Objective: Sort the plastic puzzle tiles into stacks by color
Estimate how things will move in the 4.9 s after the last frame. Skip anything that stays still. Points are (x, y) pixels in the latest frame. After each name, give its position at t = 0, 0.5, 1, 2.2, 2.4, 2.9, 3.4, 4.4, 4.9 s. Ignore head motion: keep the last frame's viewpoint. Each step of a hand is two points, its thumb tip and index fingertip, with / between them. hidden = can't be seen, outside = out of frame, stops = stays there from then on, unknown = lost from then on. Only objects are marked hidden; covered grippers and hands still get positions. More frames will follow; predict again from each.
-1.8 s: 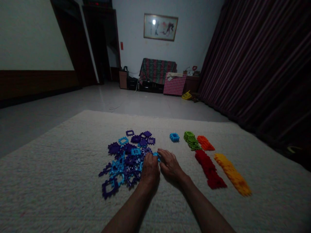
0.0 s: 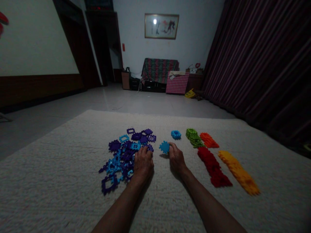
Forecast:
solid light blue tile: (165, 148) (167, 149) (168, 150) (175, 138) (178, 132) stops
left hand: (150, 155)/(152, 155) (150, 156)/(153, 155) (150, 156)/(153, 157) (151, 157)/(154, 158) (152, 157)/(154, 158) (152, 157)/(154, 158) (152, 157)/(155, 157) (143, 145)/(140, 142) (146, 143)/(140, 137)
right hand: (170, 146)/(166, 144) (167, 148)/(169, 142) (168, 152)/(169, 143) (173, 141)/(176, 134) (177, 133)/(179, 129) (175, 134)/(176, 131) (174, 135)/(173, 130) (171, 156)/(169, 154) (172, 157)/(169, 155)

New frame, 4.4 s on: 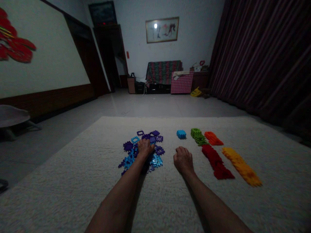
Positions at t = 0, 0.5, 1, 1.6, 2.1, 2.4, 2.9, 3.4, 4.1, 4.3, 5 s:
light blue window tile: (146, 145) (146, 145) (146, 145) (146, 145) (146, 145) (146, 145) (146, 145) (150, 142) (150, 141) (156, 141) (169, 151)
left hand: (152, 144)/(149, 143) (154, 143)/(149, 138) (150, 142)/(150, 134) (166, 152)/(164, 142) (143, 140)/(144, 138) (135, 140)/(134, 138) (136, 135)/(138, 133) (145, 141)/(147, 136) (149, 144)/(149, 139) (155, 145)/(156, 138) (163, 154)/(165, 148)
right hand: (177, 154)/(175, 152) (178, 154)/(175, 152) (177, 154)/(176, 152) (185, 152)/(181, 148) (181, 153)/(177, 151) (181, 153)/(177, 152) (180, 153)/(177, 152) (180, 153)/(177, 152) (180, 154)/(177, 152) (181, 153)/(177, 151) (170, 157)/(170, 148)

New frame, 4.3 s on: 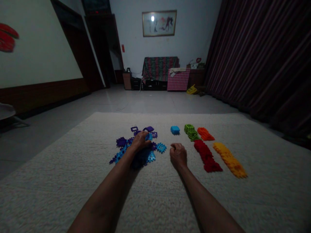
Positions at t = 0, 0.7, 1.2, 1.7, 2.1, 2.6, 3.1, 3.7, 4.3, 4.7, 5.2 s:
light blue window tile: (149, 137) (162, 146) (171, 144) (174, 145) (174, 144) (180, 141) (180, 144) (178, 143) (177, 137) stops
left hand: (149, 141)/(150, 134) (156, 150)/(159, 144) (159, 151)/(162, 147) (162, 153)/(164, 147) (160, 150)/(163, 144) (162, 149)/(166, 145) (162, 149)/(166, 146) (158, 147)/(162, 144) (157, 147)/(161, 145) (156, 146)/(159, 146) (155, 146)/(158, 145)
right hand: (174, 148)/(170, 146) (163, 152)/(163, 143) (173, 148)/(170, 140) (175, 149)/(174, 139) (175, 149)/(175, 139) (182, 146)/(182, 137) (181, 143)/(184, 136) (177, 144)/(180, 138) (177, 139)/(179, 134) (177, 139)/(178, 133) (166, 151)/(161, 146)

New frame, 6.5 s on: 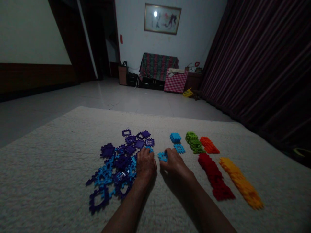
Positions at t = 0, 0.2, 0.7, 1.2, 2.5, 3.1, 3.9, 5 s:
light blue lattice tile: (163, 157) (177, 146) (179, 147) (178, 148) (179, 147) (179, 147) (179, 147) hidden
light blue open frame tile: (149, 150) (149, 149) (150, 150) (151, 150) (158, 156) (161, 155) (161, 156) (175, 148)
left hand: (151, 158)/(154, 157) (151, 158)/(154, 157) (151, 158)/(154, 157) (153, 157)/(156, 159) (149, 154)/(153, 147) (149, 155)/(154, 148) (149, 155)/(154, 148) (150, 156)/(155, 150)
right hand: (164, 159)/(164, 154) (174, 148)/(176, 143) (177, 148)/(180, 144) (177, 149)/(180, 142) (159, 163)/(156, 151) (164, 161)/(158, 146) (160, 159)/(160, 151) (171, 148)/(168, 143)

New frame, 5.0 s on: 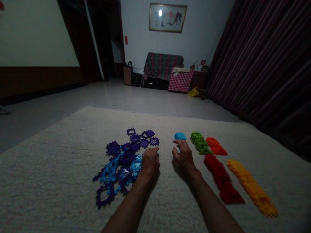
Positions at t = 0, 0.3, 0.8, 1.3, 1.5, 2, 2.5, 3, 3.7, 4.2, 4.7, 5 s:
light blue cutout tile: hidden hidden (149, 171) (153, 170) (152, 165) (164, 161) (171, 165) (175, 164) (177, 156) (182, 146) (184, 142) (184, 141)
light blue lattice tile: hidden hidden hidden hidden hidden (162, 163) (173, 171) hidden hidden (171, 162) stops
left hand: (154, 155)/(160, 149) (156, 156)/(162, 149) (126, 150)/(130, 143) (130, 159)/(128, 152) (138, 157)/(136, 150) (152, 158)/(153, 154) (160, 169)/(165, 160) (160, 166)/(163, 163) stops
right hand: (176, 148)/(173, 143) (168, 152)/(163, 150) (166, 154)/(163, 151) (154, 177)/(152, 163) (156, 172)/(153, 164) (171, 158)/(166, 157) (177, 158)/(173, 157) (172, 169)/(175, 157) (174, 158)/(177, 150) (179, 148)/(186, 142) (181, 143)/(187, 136) (180, 142)/(187, 135)

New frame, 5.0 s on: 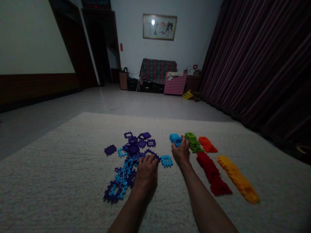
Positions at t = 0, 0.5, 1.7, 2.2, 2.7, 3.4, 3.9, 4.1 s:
light blue lattice tile: (166, 161) (166, 161) (166, 161) (166, 161) (164, 162) (181, 149) (179, 146) (180, 146)
left hand: (156, 165)/(159, 162) (156, 164)/(159, 162) (155, 165)/(158, 164) (153, 180)/(157, 172) (155, 175)/(159, 164) (156, 177)/(160, 170) stops
right hand: (174, 143)/(180, 136) (174, 144)/(180, 137) (175, 163)/(176, 155) (165, 167)/(171, 158) (162, 163)/(162, 156) (178, 149)/(183, 141) stops

